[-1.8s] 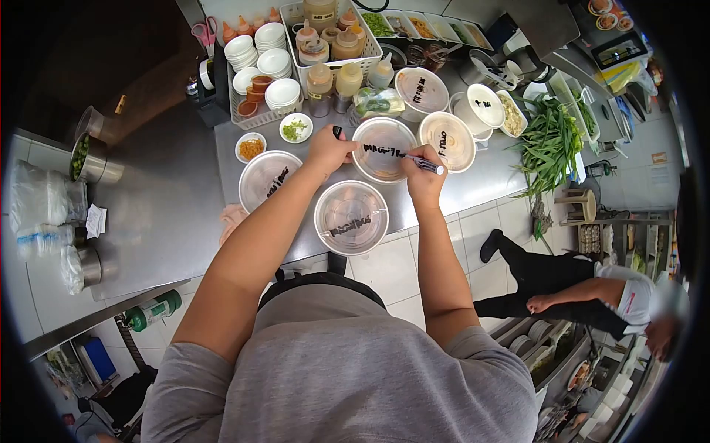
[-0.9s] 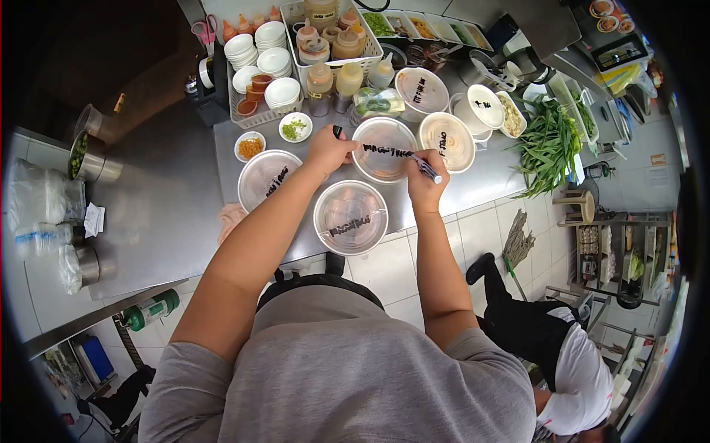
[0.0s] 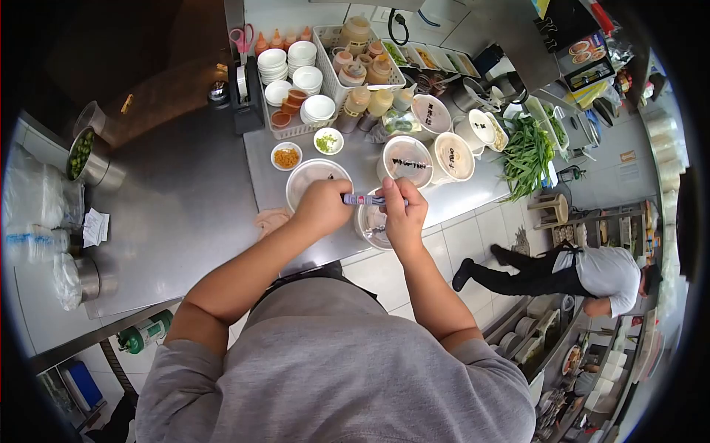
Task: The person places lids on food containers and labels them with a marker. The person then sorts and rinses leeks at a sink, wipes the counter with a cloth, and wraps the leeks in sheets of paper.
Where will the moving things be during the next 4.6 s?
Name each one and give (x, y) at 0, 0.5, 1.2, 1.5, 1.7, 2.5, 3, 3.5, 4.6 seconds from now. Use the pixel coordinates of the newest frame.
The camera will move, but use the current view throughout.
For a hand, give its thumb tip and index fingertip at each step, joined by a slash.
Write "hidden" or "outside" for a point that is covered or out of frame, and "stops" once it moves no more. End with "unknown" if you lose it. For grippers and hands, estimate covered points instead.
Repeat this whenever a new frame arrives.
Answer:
marker pen: (368, 200) (361, 156) hidden hidden hidden hidden hidden hidden hidden
black marker cap: (375, 163) (359, 149) hidden hidden hidden hidden hidden hidden hidden
left hand: (353, 201)/(345, 200) (232, 221)/(223, 197) (245, 388)/(241, 388) (222, 419)/(221, 418) (142, 429)/(141, 427) outside unknown
right hand: (385, 178)/(380, 190) (359, 172)/(365, 163) (152, 386)/(140, 383) (141, 418)/(137, 414) (124, 418)/(122, 414) unknown

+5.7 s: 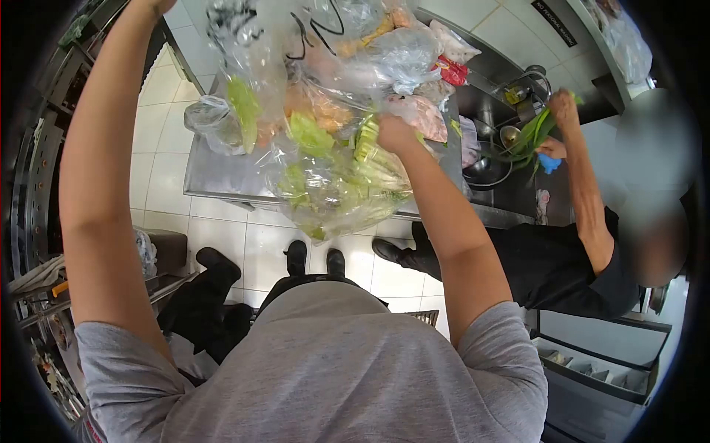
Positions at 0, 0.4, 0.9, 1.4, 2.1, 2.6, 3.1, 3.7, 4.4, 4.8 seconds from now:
large clear plastic bag with black writing: (313, 144) (300, 143) (315, 145) (330, 156) (311, 136) (306, 138) (302, 145) (329, 138) (333, 130) (354, 118)
bunch of trimmed leek stalks: (391, 166) (378, 161) (379, 162) (386, 165) (361, 127) (360, 124) (369, 139) (336, 131) (334, 135) (337, 139)

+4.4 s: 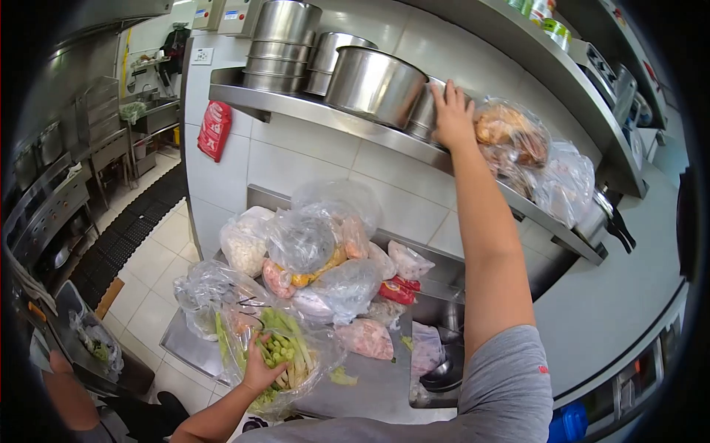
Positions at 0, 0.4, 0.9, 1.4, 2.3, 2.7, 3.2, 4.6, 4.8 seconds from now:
small steel pot: (430, 111) (438, 91) (433, 99) (429, 108) (466, 99) (503, 171) (400, 378) (355, 382) (355, 382)
large steel pot: (375, 86) (375, 86) (381, 95) (388, 104) (373, 79) hidden hidden (371, 137) (308, 145)
left hand: (287, 363)/(266, 333) (274, 349)/(247, 315) unknown
right hand: (438, 124)/(436, 81) (454, 113)/(451, 106) unknown

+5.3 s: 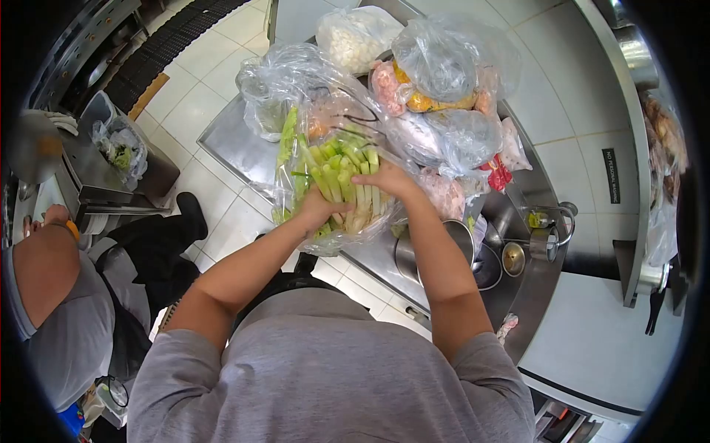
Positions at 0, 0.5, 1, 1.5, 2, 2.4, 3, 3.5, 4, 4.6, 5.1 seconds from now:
large clear plastic bag with black writing: (336, 172) (336, 172) (336, 172) (336, 172) (336, 172) (335, 167) (332, 168) (369, 122) (222, 313) (144, 415) (101, 440)
bunch of trimmed leek stalks: (346, 183) (338, 179) (406, 146) (564, 276) (446, 250) stops
left hand: (349, 207)/(337, 182) (352, 190)/(325, 165) (398, 197)/(356, 127) (548, 305)/(567, 244) (370, 204)/(380, 175) (288, 236)/(280, 228) (377, 121)/(367, 114) (255, 310)/(236, 285) (241, 412)/(228, 409) outside (250, 442)/(254, 442)
right hand: (355, 177)/(362, 159) (345, 191)/(352, 153) (389, 206)/(411, 130) (541, 302)/(575, 263) (506, 272)/(525, 266) (450, 292)/(452, 281) (386, 239)/(434, 200) (400, 134)/(401, 115) (222, 337)/(214, 326) (144, 419)/(135, 418) (105, 440)/(99, 437)

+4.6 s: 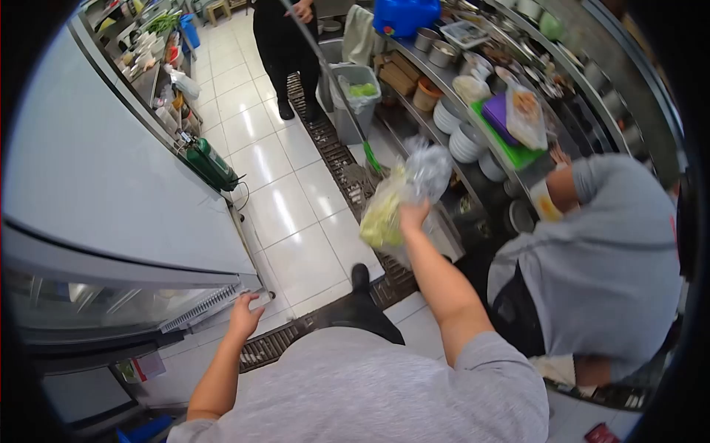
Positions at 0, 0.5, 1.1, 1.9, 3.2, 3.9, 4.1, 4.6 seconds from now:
large clear plastic bag with black writing: (402, 197) (387, 49) (356, 73) hidden hidden hidden hidden hidden
left hand: (262, 306)/(255, 295) (281, 309)/(272, 306) (285, 310)/(278, 313) (279, 274)/(277, 271) outside outside outside outside
right hand: (403, 199)/(414, 185) (377, 48)/(383, 42) (353, 61)/(358, 56) (438, 320)/(442, 315) outside outside outside outside

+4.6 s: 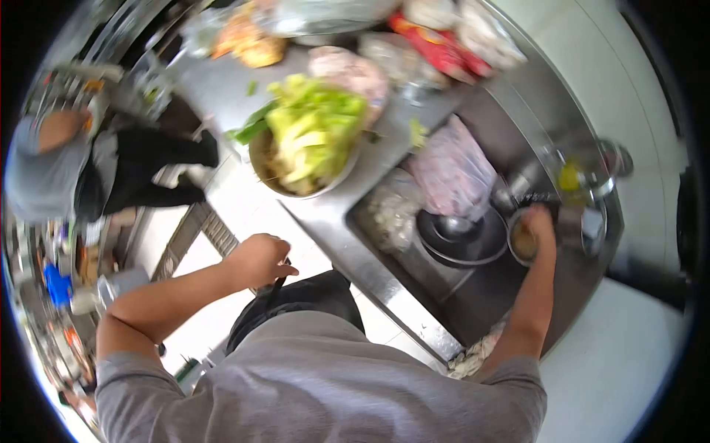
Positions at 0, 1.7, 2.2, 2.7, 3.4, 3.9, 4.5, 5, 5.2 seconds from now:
left hand: (293, 266)/(280, 261) (162, 365)/(167, 365) (146, 380)/(150, 380) (143, 401)/(145, 401) (153, 433)/(155, 437) (134, 432)/(135, 433) (131, 425)/(131, 426) (134, 436)/(135, 437) (131, 437)/(132, 438)
right hand: (527, 204)/(531, 200) (126, 303)/(126, 301) (125, 306)/(126, 302) (114, 351)/(113, 349) (124, 386)/(125, 385) (131, 419)/(131, 416) (120, 381)/(119, 379) (133, 432)/(134, 432) (134, 432)/(135, 432)

